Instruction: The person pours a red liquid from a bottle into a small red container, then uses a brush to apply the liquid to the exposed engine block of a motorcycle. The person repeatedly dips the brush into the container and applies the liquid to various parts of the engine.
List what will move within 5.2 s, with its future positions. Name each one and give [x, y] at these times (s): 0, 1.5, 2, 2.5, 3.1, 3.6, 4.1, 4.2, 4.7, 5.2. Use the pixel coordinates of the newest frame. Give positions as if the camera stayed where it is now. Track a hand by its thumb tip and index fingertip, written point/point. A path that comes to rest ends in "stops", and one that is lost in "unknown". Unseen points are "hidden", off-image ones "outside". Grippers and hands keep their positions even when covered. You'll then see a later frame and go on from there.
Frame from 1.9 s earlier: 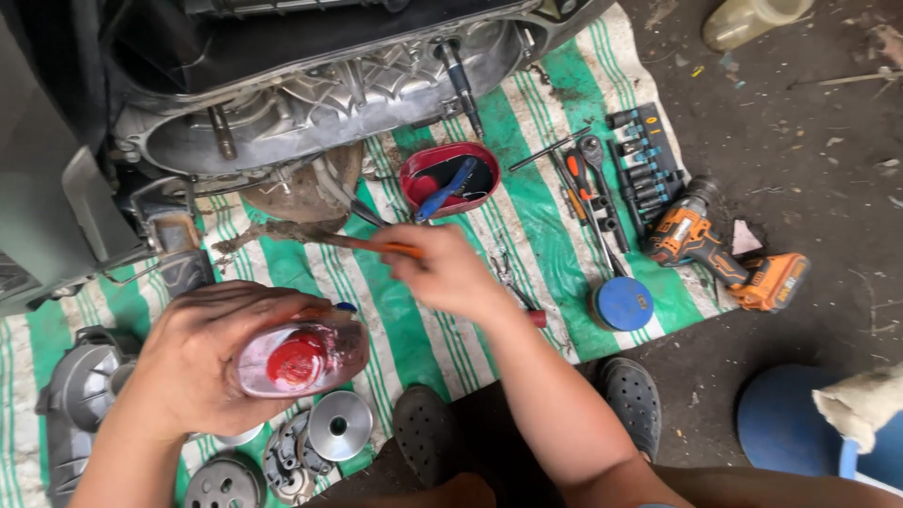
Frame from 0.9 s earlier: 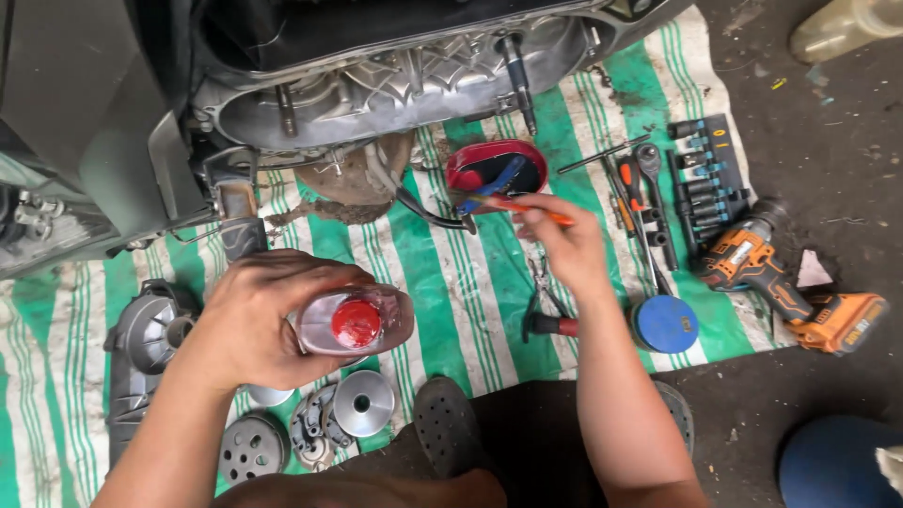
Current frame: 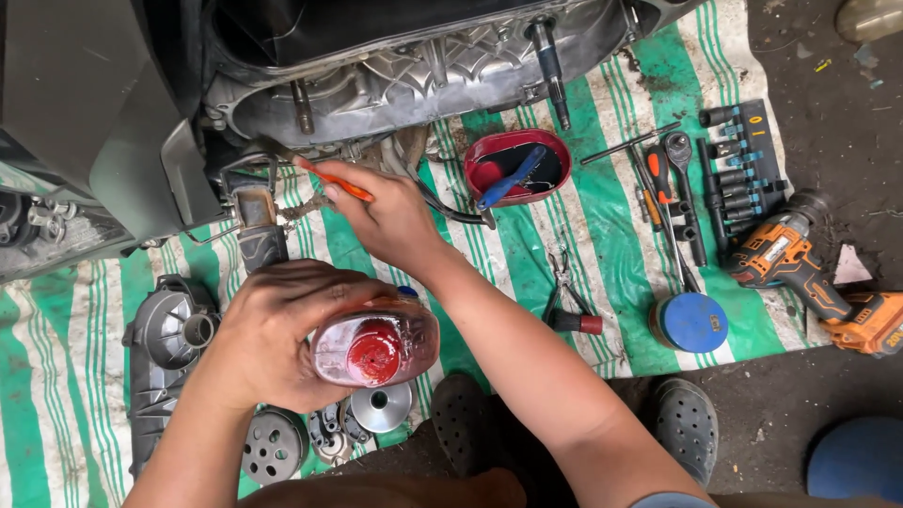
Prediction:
plastic bottle with red cap: [375, 347] [371, 342] [372, 342] [373, 340] [371, 341] [368, 337] [370, 325] [368, 326] [369, 332] [370, 337]
orange-handled paintbrush: [319, 172] [321, 174] [328, 186] [327, 181] [337, 173] [325, 154] [319, 146] [319, 141] [316, 137] [339, 131]
left hand: [383, 375]/[387, 290] [374, 360]/[386, 291] [379, 362]/[387, 292] [372, 359]/[382, 290] [373, 362]/[383, 293] [378, 366]/[380, 289] [384, 362]/[382, 282] [382, 362]/[379, 284] [378, 366]/[383, 289] [377, 372]/[384, 290]
right hand: [332, 189]/[315, 168] [334, 189]/[312, 168] [344, 207]/[323, 185] [343, 197]/[318, 174] [353, 189]/[338, 166] [344, 174]/[320, 143] [336, 171]/[315, 137] [333, 160]/[321, 137] [325, 154]/[313, 132] [351, 150]/[342, 129]

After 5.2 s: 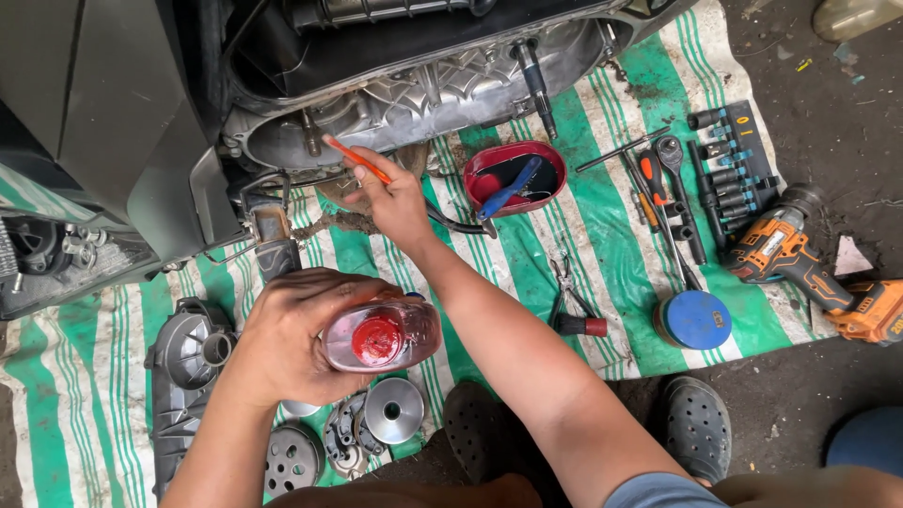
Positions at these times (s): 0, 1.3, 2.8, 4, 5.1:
plastic bottle with red cap: [381, 336] [371, 346] [418, 197] [363, 187] [404, 232]
orange-handled paintbrush: [346, 152] [285, 162] [543, 212] [538, 223] [545, 223]
left hand: [389, 367]/[392, 292] [380, 381]/[384, 299] [400, 151]/[410, 167] [329, 150]/[345, 162] [405, 196]/[404, 198]
right hand: [357, 169]/[349, 151] [287, 199]/[277, 145] [544, 218]/[529, 211] [535, 229]/[521, 224] [550, 230]/[536, 220]

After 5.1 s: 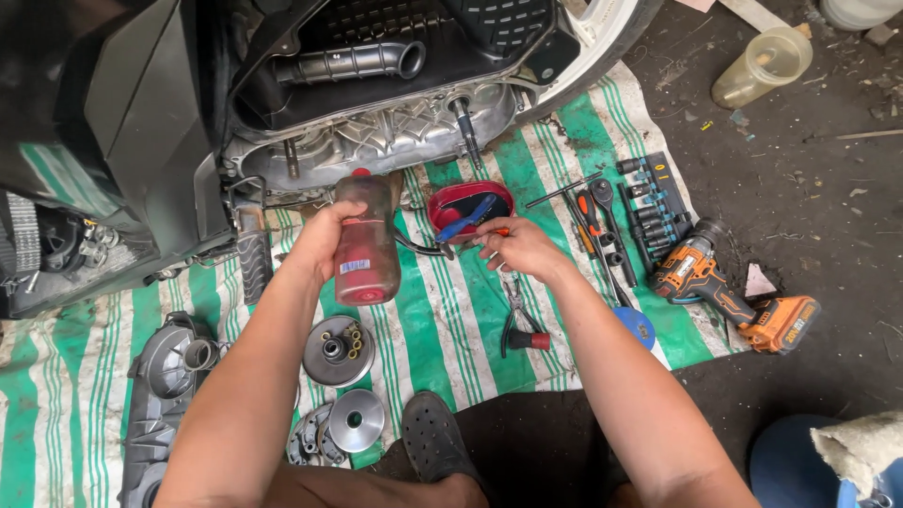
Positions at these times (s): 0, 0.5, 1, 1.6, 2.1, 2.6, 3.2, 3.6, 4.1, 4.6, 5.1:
plastic bottle with red cap: [365, 240] [343, 264] [322, 251] [349, 275] [406, 257] [411, 273] [423, 269] [437, 289] [427, 289] [413, 282] [405, 288]
orange-handled paintbrush: [483, 236] [482, 239] [488, 240] [489, 240] [513, 239] [584, 273] [738, 363] [740, 351] [708, 329] [705, 325] [789, 297]
left hand: [366, 209]/[368, 213] [342, 232]/[336, 240] [316, 222]/[319, 225] [363, 264]/[342, 250] [429, 232]/[423, 232] [431, 256]/[420, 249] [424, 289]/[423, 259] [438, 320]/[442, 272] [435, 316]/[434, 262] [416, 307]/[399, 253] [403, 308]/[394, 249]
right hand: [486, 241]/[477, 234] [485, 243]/[476, 236] [488, 245]/[480, 238] [490, 246]/[481, 238] [515, 245]/[506, 238] [580, 279]/[571, 268] [735, 380]/[709, 351] [725, 364]/[713, 342] [681, 342]/[677, 321] [731, 334]/[720, 321] [849, 347]/[813, 307]

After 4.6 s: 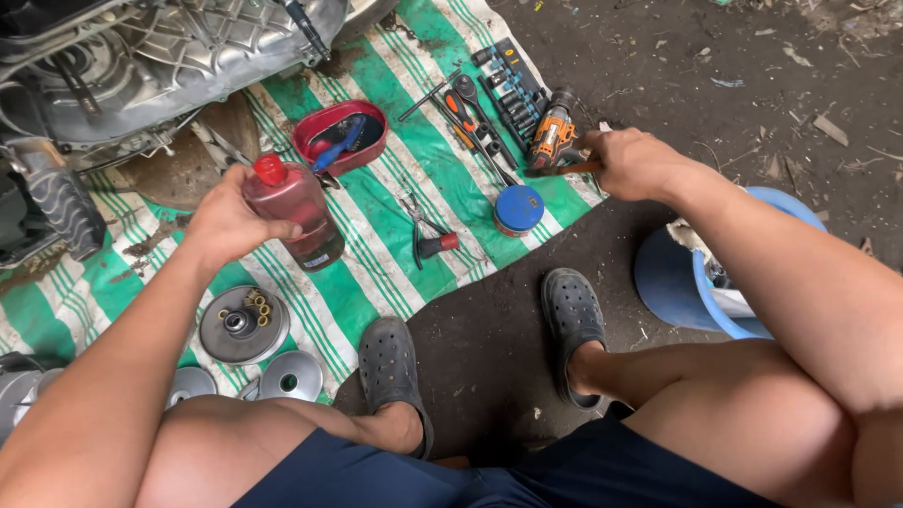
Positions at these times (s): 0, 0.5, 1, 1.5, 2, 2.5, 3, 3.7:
plastic bottle with red cap: [293, 212] [286, 218] [296, 218] [304, 232] [300, 234] [281, 239] [285, 231] [292, 236]
orange-handled paintbrush: [576, 168] [630, 116] [555, 179] [520, 203] stops
pliers bunched with a black and red tool: [429, 233] [429, 233] [429, 233] [429, 233] [429, 233] [423, 228] [421, 227] [575, 197]
left hand: [305, 234]/[267, 186] [290, 238]/[258, 179] [307, 239]/[281, 187] [308, 260]/[296, 211] [297, 262]/[289, 214] [286, 265]/[276, 225] [293, 258]/[280, 217] [294, 258]/[287, 218]
right hand: [596, 168]/[586, 162] [678, 138]/[648, 120] [565, 200]/[563, 193] [531, 224]/[543, 201] [482, 260]/[474, 250] [411, 253]/[437, 229] [408, 260]/[435, 237] [567, 215]/[588, 196]

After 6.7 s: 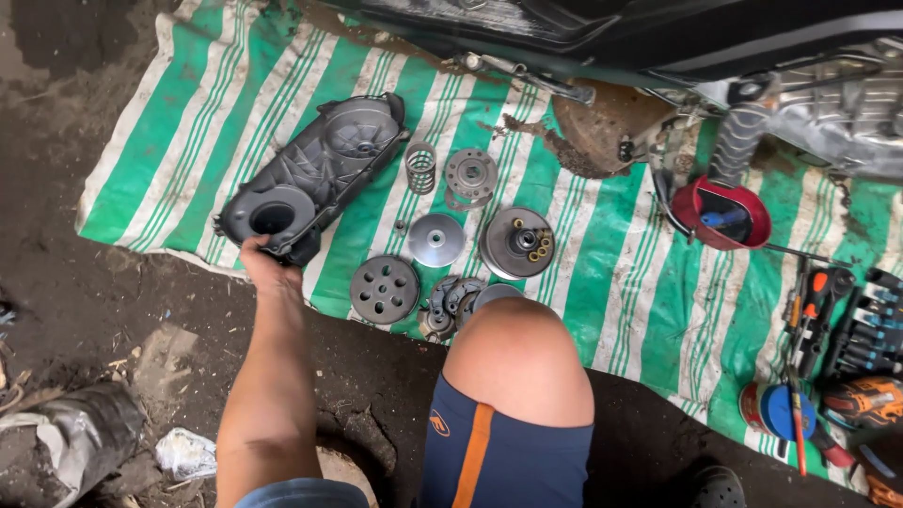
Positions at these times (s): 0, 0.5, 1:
grey metal transmission cover: [313, 176] [154, 237] [369, 260]
left hand: [267, 231]/[272, 223] [74, 351]/[30, 312] [292, 327]/[277, 263]

